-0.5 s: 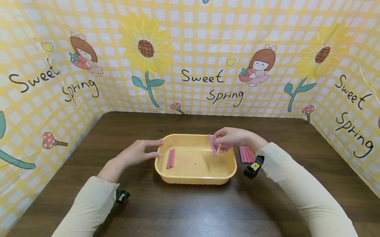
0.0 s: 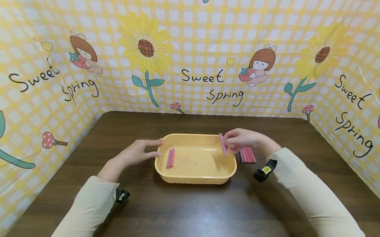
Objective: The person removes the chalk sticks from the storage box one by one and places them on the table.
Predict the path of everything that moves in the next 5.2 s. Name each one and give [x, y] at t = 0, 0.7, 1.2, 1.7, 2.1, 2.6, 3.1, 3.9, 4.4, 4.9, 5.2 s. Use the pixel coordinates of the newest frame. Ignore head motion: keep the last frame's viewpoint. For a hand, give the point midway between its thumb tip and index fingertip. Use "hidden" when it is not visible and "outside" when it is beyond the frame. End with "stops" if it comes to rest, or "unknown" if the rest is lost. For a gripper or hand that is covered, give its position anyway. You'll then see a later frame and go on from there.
light purple chalk stick: [223, 144] [240, 143] [252, 147] [257, 151] [256, 153] stops
right hand: [216, 144] [233, 144] [245, 146] [250, 150] [249, 152] [247, 152] [247, 153] [230, 137] [203, 138] [187, 144] [181, 146]

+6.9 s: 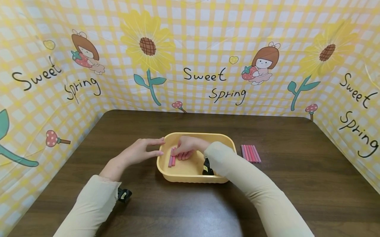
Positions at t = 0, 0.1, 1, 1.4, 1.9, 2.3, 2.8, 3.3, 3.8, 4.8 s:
bright pink chalk stick: [174, 156] [175, 156] [177, 152] [181, 143] [190, 140] [198, 139] [207, 139] [218, 139] [233, 140] [257, 143]
right hand: [169, 155] [169, 155] [172, 150] [176, 142] [185, 138] [192, 138] [201, 138] [213, 139] [226, 139] [250, 141]

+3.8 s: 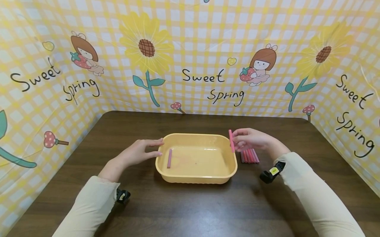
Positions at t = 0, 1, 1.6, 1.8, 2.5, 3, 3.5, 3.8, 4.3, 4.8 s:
bright pink chalk stick: [232, 141] [255, 144] [259, 151] stops
right hand: [225, 140] [248, 141] [251, 149] [251, 150] [251, 152] [247, 144] [230, 137] [217, 138] [202, 142] [189, 146]

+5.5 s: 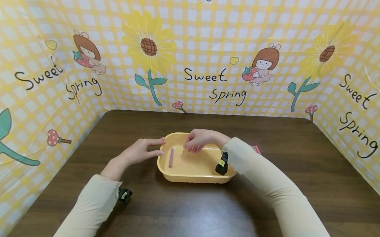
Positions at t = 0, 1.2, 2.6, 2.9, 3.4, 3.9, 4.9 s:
purple chalk stick: [171, 157] [171, 157] [176, 151] [181, 147] [188, 143] [198, 139] [221, 137]
right hand: [179, 147] [167, 155] [170, 150] [175, 145] [181, 141] [189, 137] [212, 135]

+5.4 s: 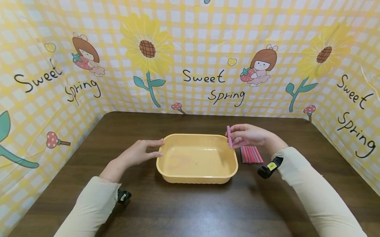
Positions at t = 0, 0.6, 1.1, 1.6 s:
purple chalk stick: [230, 137] [243, 138] [256, 145] [264, 149]
right hand: [221, 136] [234, 136] [247, 142] [253, 146]

